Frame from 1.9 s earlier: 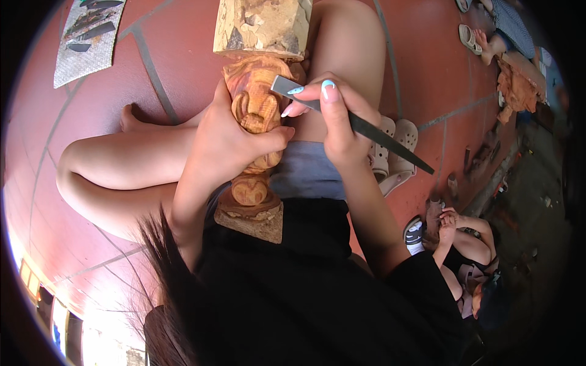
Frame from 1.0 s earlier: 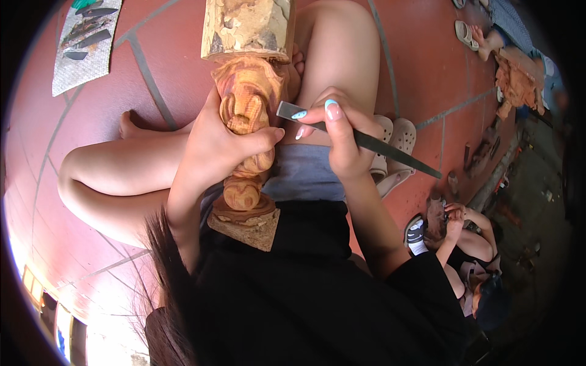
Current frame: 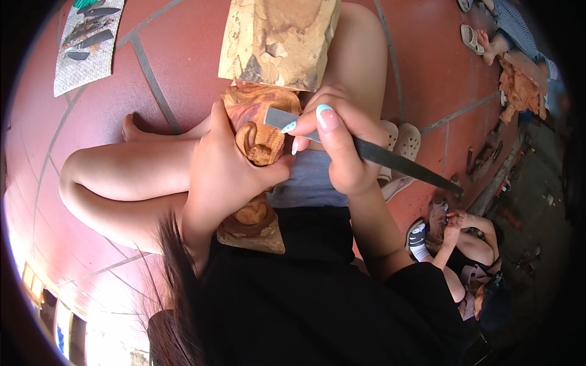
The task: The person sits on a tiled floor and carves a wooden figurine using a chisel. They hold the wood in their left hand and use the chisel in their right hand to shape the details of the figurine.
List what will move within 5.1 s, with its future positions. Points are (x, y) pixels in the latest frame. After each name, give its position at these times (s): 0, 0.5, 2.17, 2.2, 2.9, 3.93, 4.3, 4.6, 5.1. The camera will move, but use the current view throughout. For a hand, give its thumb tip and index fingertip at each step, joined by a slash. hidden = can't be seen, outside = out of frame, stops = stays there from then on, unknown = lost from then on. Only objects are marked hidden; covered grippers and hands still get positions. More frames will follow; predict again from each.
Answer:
carved wooden figurine with block base: (263, 114) (272, 116) (289, 116) (288, 115) (291, 113) (289, 107) (291, 105) (293, 106) (300, 106)
long flat metal chisel: (366, 150) (372, 156) (387, 161) (386, 160) (395, 163) (436, 108) (445, 135) (433, 141) (405, 151)
left hand: (285, 157)/(238, 109) (284, 157)/(248, 107) (295, 156)/(257, 110) (296, 156)/(258, 109) (300, 155)/(260, 104) (303, 151)/(262, 107) (306, 151)/(262, 108) (308, 149)/(262, 107) (321, 152)/(275, 109)
right hand: (315, 112)/(299, 131) (335, 117)/(318, 131) (354, 126)/(334, 138) (354, 125)/(334, 138) (364, 124)/(345, 136) (472, 110)/(452, 56) (491, 132)/(445, 92) (451, 124)/(400, 142) (363, 108)/(345, 102)

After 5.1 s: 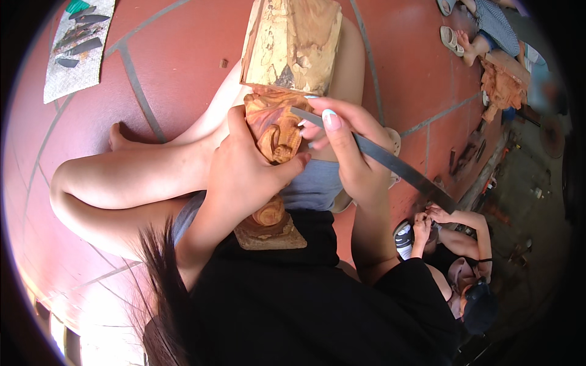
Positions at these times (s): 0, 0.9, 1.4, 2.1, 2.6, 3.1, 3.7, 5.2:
carved wooden figurine with block base: (277, 114) (272, 123) (266, 124) (268, 122) (268, 123) (270, 125) (269, 125) (260, 127)
long flat metal chisel: (375, 153) (367, 144) (359, 150) (363, 146) (365, 143) (372, 138) (373, 139) (366, 151)
left hand: (297, 157)/(253, 118) (299, 157)/(253, 118) (291, 157)/(250, 116) (296, 155)/(250, 119) (296, 156)/(249, 121) (296, 156)/(250, 121) (296, 156)/(251, 122) (284, 164)/(250, 118)
right hand: (333, 114)/(317, 108) (321, 124)/(329, 124) (308, 127)/(318, 126) (312, 127)/(323, 125) (314, 126)/(327, 126) (314, 123)/(326, 123) (316, 121)/(327, 122) (307, 131)/(322, 132)

